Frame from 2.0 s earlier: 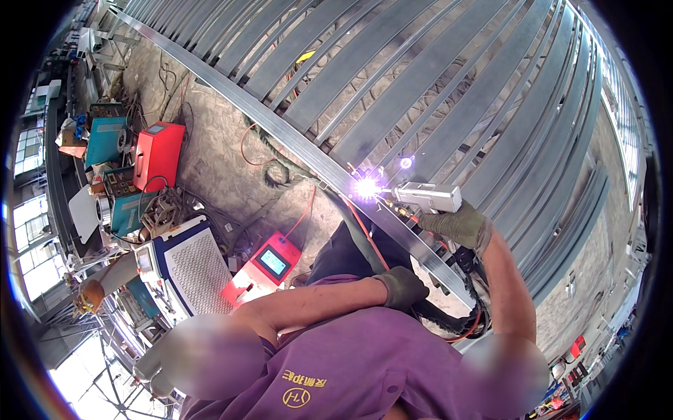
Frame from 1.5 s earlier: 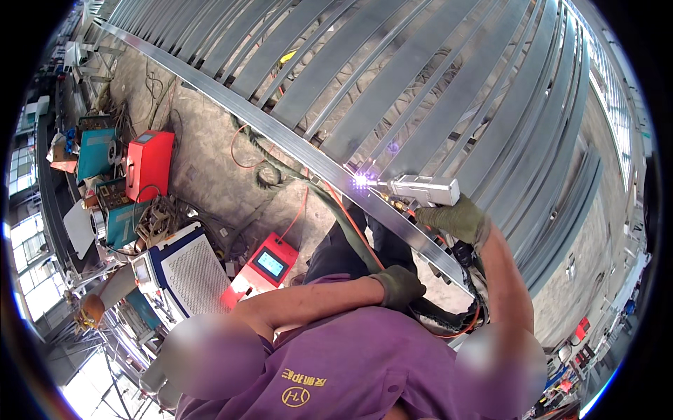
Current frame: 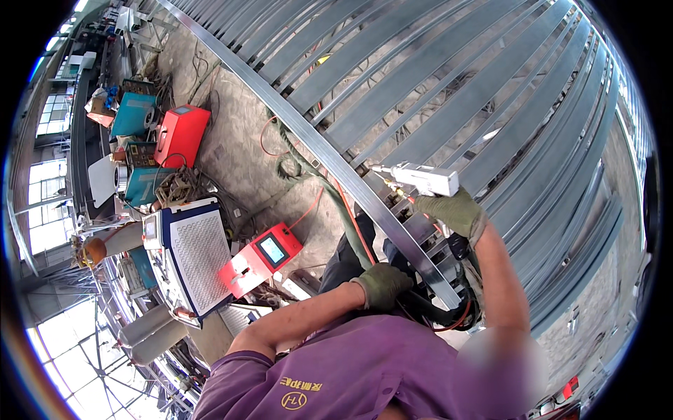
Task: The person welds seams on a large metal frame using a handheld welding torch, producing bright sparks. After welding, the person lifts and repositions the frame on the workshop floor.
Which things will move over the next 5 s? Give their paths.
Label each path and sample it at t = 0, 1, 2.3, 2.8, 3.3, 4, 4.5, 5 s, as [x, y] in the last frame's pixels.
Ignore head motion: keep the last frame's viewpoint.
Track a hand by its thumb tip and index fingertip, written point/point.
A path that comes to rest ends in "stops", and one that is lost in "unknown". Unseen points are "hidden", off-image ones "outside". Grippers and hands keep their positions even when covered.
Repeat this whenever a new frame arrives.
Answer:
silver handheld welding torch: [426, 181] [419, 186] [421, 190] [422, 191] [422, 193] [424, 195] stops
right hand: [414, 202]/[416, 187] [408, 208]/[405, 190] [410, 213]/[408, 192] [410, 215]/[407, 195] [411, 217]/[410, 197] [413, 219]/[411, 200] stops

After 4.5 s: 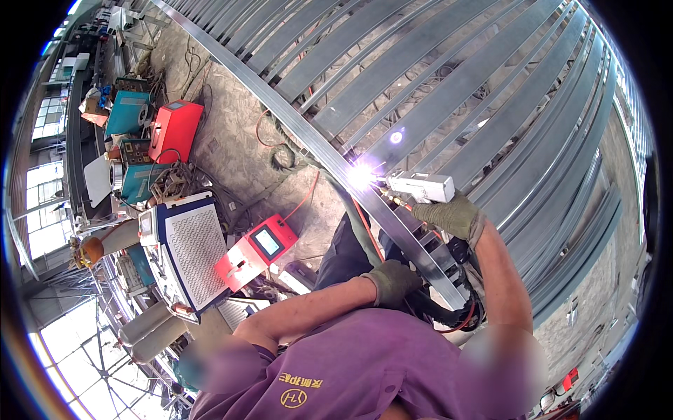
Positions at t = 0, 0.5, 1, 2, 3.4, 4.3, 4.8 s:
silver handheld welding torch: [423, 188] [424, 189] [425, 192] [427, 195] [430, 195] [444, 210] [442, 210]
green-sleeved welding cable with orange hose: [365, 244] [365, 244] [366, 245] [367, 246] [365, 250] [374, 257] [375, 260]
left hand: [401, 297]/[409, 289] [401, 298]/[408, 290] [402, 298]/[409, 289] [403, 303]/[409, 292] [404, 306]/[409, 297] [406, 324]/[417, 309] [409, 325]/[421, 310]
right hand: [412, 212]/[410, 192] [413, 213]/[412, 194] [412, 211]/[413, 199] [417, 218]/[415, 197] [417, 218]/[413, 194] [431, 234]/[431, 214] [430, 236]/[431, 214]

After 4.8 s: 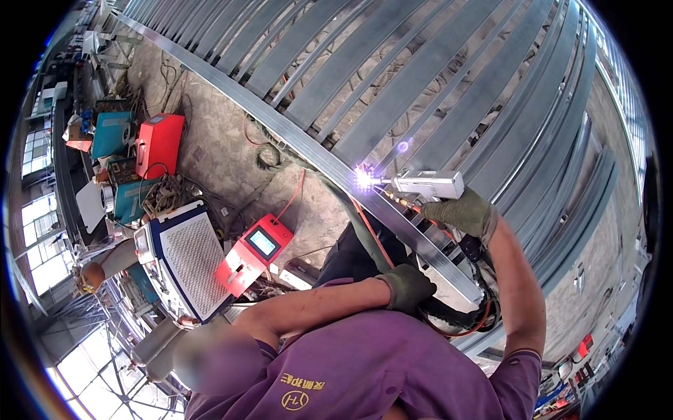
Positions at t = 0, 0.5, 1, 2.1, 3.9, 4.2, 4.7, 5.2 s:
silver handheld welding torch: [431, 185] [431, 189] [433, 191] [439, 201] [475, 176] [466, 183] [446, 195] [441, 198]
green-sleeved welding cable with orange hose: [369, 246] [370, 245] [370, 246] [371, 248] [468, 301] [488, 300] stops
left hand: [413, 309]/[424, 292] [413, 311]/[422, 295] [414, 310]/[422, 295] [411, 311]/[418, 300] [380, 288]/[380, 260] [328, 204]/[337, 208] [333, 197]/[342, 196] [334, 196]/[343, 197]
right hand: [422, 213]/[420, 191] [421, 215]/[422, 200] [423, 218]/[422, 197] [426, 223]/[426, 202] [472, 198]/[466, 189] [462, 207]/[455, 198] [442, 223]/[433, 208] [438, 225]/[430, 210]

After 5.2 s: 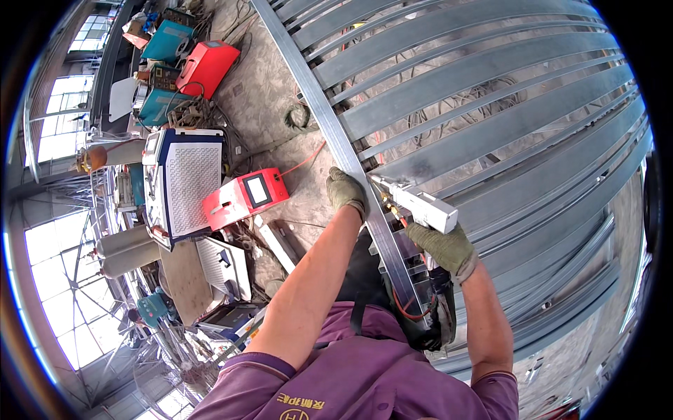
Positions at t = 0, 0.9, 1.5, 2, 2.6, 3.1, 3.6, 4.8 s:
silver handheld welding torch: [425, 207] [422, 210] [423, 212] [423, 213] [424, 215] [425, 216] [426, 219] [427, 223]
left hand: [333, 169]/[341, 175] [332, 165]/[341, 170] [331, 164]/[340, 168] [330, 162]/[340, 166] [330, 161]/[340, 165] [330, 160]/[342, 163] [341, 158]/[367, 156] [345, 158]/[375, 156]
right hand: [410, 232]/[410, 215] [405, 233]/[406, 216] [406, 235]/[407, 220] [407, 236]/[408, 221] [407, 238]/[410, 220] [408, 239]/[410, 222] [409, 241]/[411, 226] [410, 246]/[412, 231]

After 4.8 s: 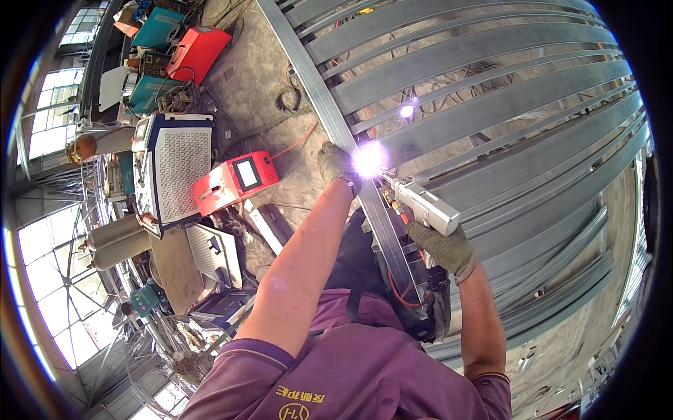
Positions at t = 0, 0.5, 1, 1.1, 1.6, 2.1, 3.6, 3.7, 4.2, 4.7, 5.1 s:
silver handheld welding torch: [428, 207] [429, 209] [429, 211] [429, 212] [430, 212] [430, 214] [431, 219] [432, 219] [432, 220] [427, 222] [452, 242]
green-sleeved welding cable with orange hose: [424, 329] [424, 329] [423, 330] [423, 330] [421, 330] [422, 330] [422, 332] [422, 332] [421, 332] [415, 335] [386, 327]
left hand: [341, 141]/[372, 140] [334, 144]/[371, 143] [343, 142]/[371, 142] [344, 141]/[370, 142] [359, 144]/[377, 143] [374, 153]/[382, 154] [331, 139]/[333, 144] [331, 138]/[334, 143] [329, 137]/[334, 143] [332, 139]/[331, 144] [330, 136]/[336, 139]
right hand: [410, 231]/[412, 216] [411, 233]/[413, 219] [410, 234]/[413, 219] [410, 234]/[413, 218] [410, 235]/[413, 220] [411, 236]/[414, 221] [412, 242]/[414, 224] [413, 242]/[415, 225] [412, 243]/[415, 226] [409, 244]/[412, 229] [423, 261]/[432, 245]

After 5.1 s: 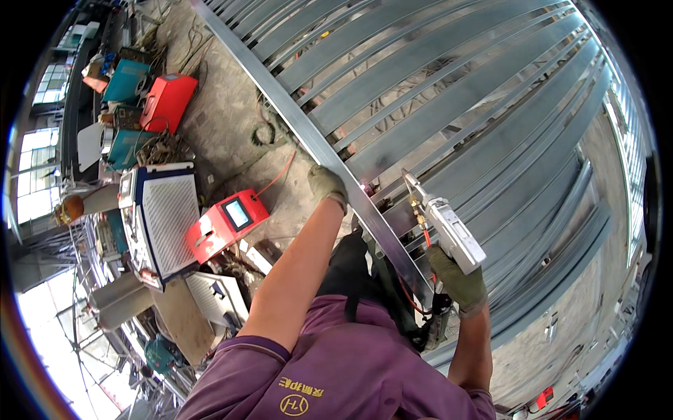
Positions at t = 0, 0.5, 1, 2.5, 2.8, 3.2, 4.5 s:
silver handheld welding torch: [452, 231] [505, 259] [581, 319] [450, 216] [445, 216] [440, 215] [436, 219]
green-sleeved welding cable with orange hose: [410, 325] [387, 297] [405, 308] [378, 280] stops
left hand: [315, 162]/[320, 164] [362, 273]/[375, 247] [388, 287]/[387, 265] [416, 323]/[429, 308] [416, 322]/[429, 310] [414, 320]/[429, 310] [416, 326]/[433, 313]
right hand: [430, 254]/[434, 238] [464, 276]/[469, 267] [551, 327]/[548, 307] [439, 242]/[436, 224] [436, 238]/[432, 219] [428, 241]/[427, 219] [424, 242]/[424, 225]

